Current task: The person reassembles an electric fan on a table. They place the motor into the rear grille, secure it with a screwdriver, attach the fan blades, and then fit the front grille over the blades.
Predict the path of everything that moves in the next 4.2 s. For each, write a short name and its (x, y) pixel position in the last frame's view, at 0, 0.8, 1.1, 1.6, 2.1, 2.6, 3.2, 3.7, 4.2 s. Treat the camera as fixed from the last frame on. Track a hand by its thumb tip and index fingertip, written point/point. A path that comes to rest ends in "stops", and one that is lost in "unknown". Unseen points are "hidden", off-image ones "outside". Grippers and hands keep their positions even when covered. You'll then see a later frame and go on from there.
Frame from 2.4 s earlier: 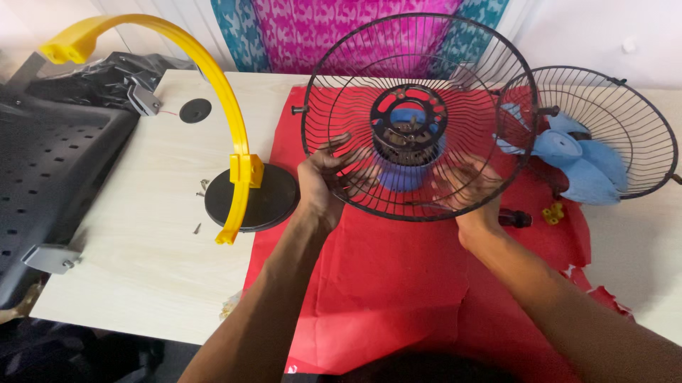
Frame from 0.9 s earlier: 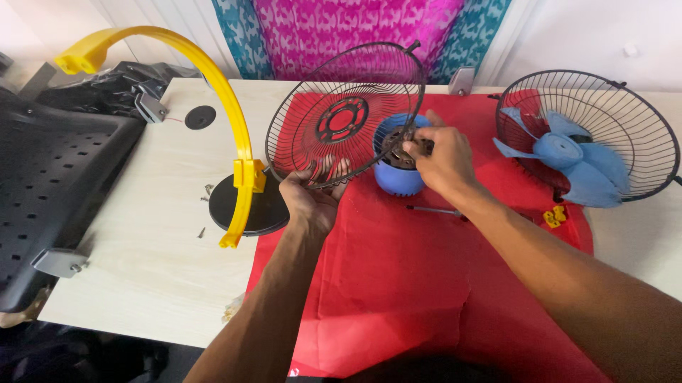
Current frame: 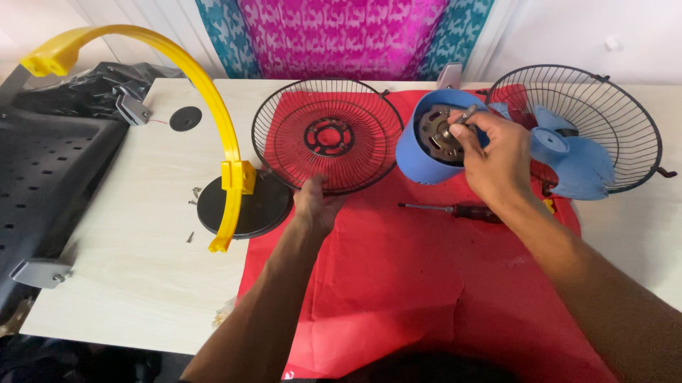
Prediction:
metal fan motor: (442, 135) (404, 154) (416, 148) (424, 147) (443, 147) (453, 144) (467, 125) (471, 126) (537, 109)
blue plastic motor housing: (428, 149) (396, 159) (395, 152) (384, 158) (390, 156) (392, 146) (401, 128) (366, 132) (450, 121)
left hand: (322, 173)/(323, 169) (410, 199)/(393, 133) (413, 201)/(383, 121) (363, 151)/(383, 152) (377, 150)/(368, 145) (385, 141)/(363, 126) (391, 128)/(373, 112) (358, 129)/(335, 128) (454, 124)/(400, 135)
right hand: (454, 127)/(454, 121) (413, 142)/(408, 144) (427, 137)/(421, 127) (434, 131)/(417, 141) (448, 132)/(435, 136) (455, 129)/(440, 135) (480, 99)/(462, 107) (516, 117)/(500, 100) (616, 92)/(587, 96)

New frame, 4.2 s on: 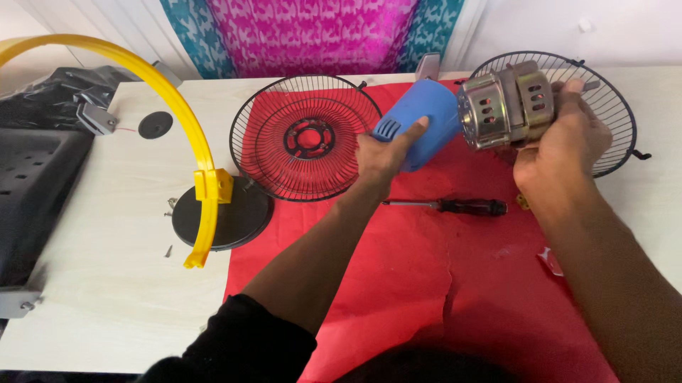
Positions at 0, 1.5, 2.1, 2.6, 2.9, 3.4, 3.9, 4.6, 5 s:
black wire rear grille with ring hub: (309, 138) (300, 94) (279, 103) (281, 110) (282, 110) (310, 127) (325, 168) (353, 204) (355, 197)
metal fan motor: (506, 106) (348, 209) (339, 206) (344, 206) (344, 206) (344, 206) (344, 206) (350, 207) (352, 202)
blue plastic motor housing: (420, 123) (370, 134) (370, 134) (380, 108) (400, 97) (419, 118) (418, 128) stops
left hand: (427, 123)/(375, 136) (285, 158)/(286, 151) (267, 177)/(274, 165) (264, 181)/(271, 171) (267, 182)/(274, 171) (268, 197)/(277, 187) (279, 239)/(279, 207) (365, 254)/(334, 191) (328, 192)/(345, 181)
right hand: (582, 86)/(554, 91) (356, 185)/(355, 178) (360, 191)/(351, 178) (407, 106)/(417, 83) (432, 120)/(429, 113) (464, 136)/(445, 128) (454, 93)/(443, 125) (437, 177)/(412, 161) (439, 184)/(416, 166)

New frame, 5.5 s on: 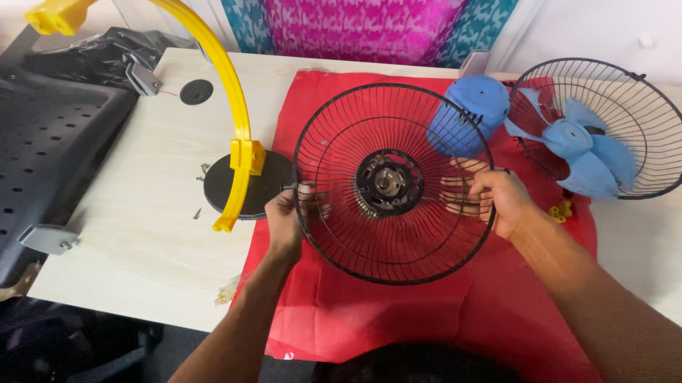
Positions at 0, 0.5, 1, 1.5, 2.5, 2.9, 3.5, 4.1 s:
left hand: (308, 185)/(313, 187) (320, 186)/(316, 177) (318, 183)/(319, 173) (315, 180)/(319, 168) (313, 178)/(318, 169) (315, 168)/(322, 169) (306, 170)/(316, 168) (268, 193)/(276, 212)
right hand: (476, 188)/(454, 165) (469, 181)/(453, 166) (471, 181)/(457, 166) (472, 181)/(453, 171) (482, 169)/(458, 164) (481, 167)/(460, 162) (481, 161)/(461, 160) (517, 143)/(477, 155)

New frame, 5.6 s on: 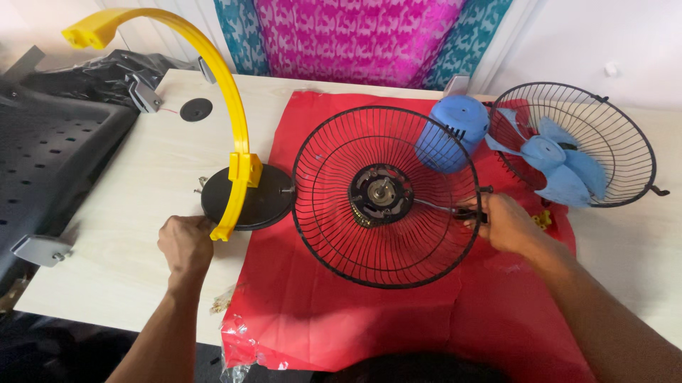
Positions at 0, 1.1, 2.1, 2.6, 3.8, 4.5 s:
red and black screwdriver: (467, 213) (523, 204) (481, 190) (471, 180) (454, 107) (467, 112)
small metal screw: hidden (187, 135) hidden hidden (384, 165) (371, 161)
left hand: (209, 221)/(206, 219) (186, 130)/(188, 143) (308, 174)/(304, 181) (309, 180)/(304, 182) (402, 165)/(396, 152) (374, 163)/(375, 155)
right hand: (468, 226)/(462, 207) (508, 206)/(495, 193) (465, 181)/(441, 176) (482, 170)/(440, 163) (432, 133)/(426, 113) (439, 131)/(439, 115)

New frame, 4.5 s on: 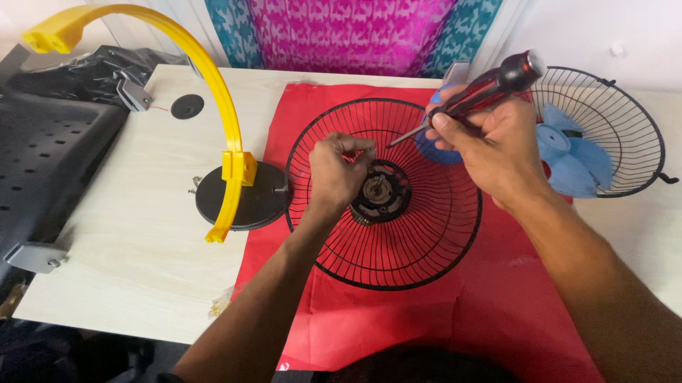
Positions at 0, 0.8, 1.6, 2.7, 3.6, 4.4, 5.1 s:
red and black screwdriver: (469, 98) (452, 99) (420, 107) (411, 111) (389, 144) (393, 146) (387, 164)
left hand: (371, 153)/(372, 145) (372, 167)/(372, 159) (378, 167)/(369, 161) (291, 160)/(290, 175) (305, 166)/(307, 159) (301, 170)/(299, 167) (305, 168)/(313, 173)
right hand: (440, 119)/(439, 101) (420, 122)/(423, 106) (394, 136)/(400, 119) (391, 136)/(397, 119) (374, 176)/(387, 166) (386, 174)/(389, 166) (385, 189)/(398, 177)

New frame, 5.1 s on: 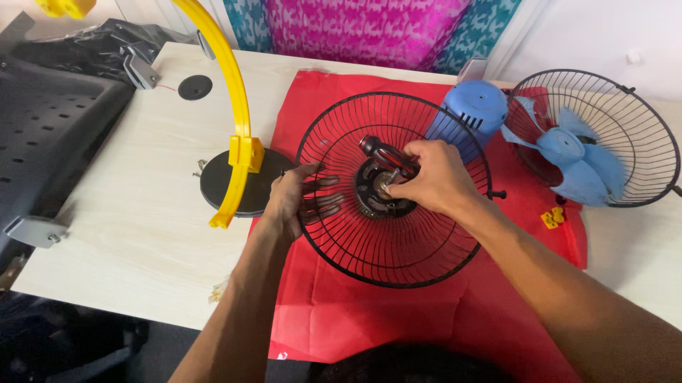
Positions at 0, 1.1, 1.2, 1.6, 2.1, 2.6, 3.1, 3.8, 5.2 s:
red and black screwdriver: (397, 163) (427, 149) (430, 143) (425, 137) (421, 134) (415, 136) (411, 136) (416, 138) (432, 88)
left hand: (314, 163)/(321, 168) (314, 164)/(307, 150) (313, 163)/(308, 152) (316, 161)/(313, 152) (315, 159)/(312, 149) (317, 158)/(314, 147) (316, 158)/(309, 147) (390, 161)/(387, 154) (393, 163)/(386, 156)
right hand: (394, 188)/(408, 176) (405, 168)/(417, 157) (401, 158)/(412, 142) (399, 155)/(411, 138) (396, 151)/(407, 136) (393, 157)/(406, 147) (391, 156)/(406, 148) (398, 156)/(406, 150) (410, 116)/(411, 92)

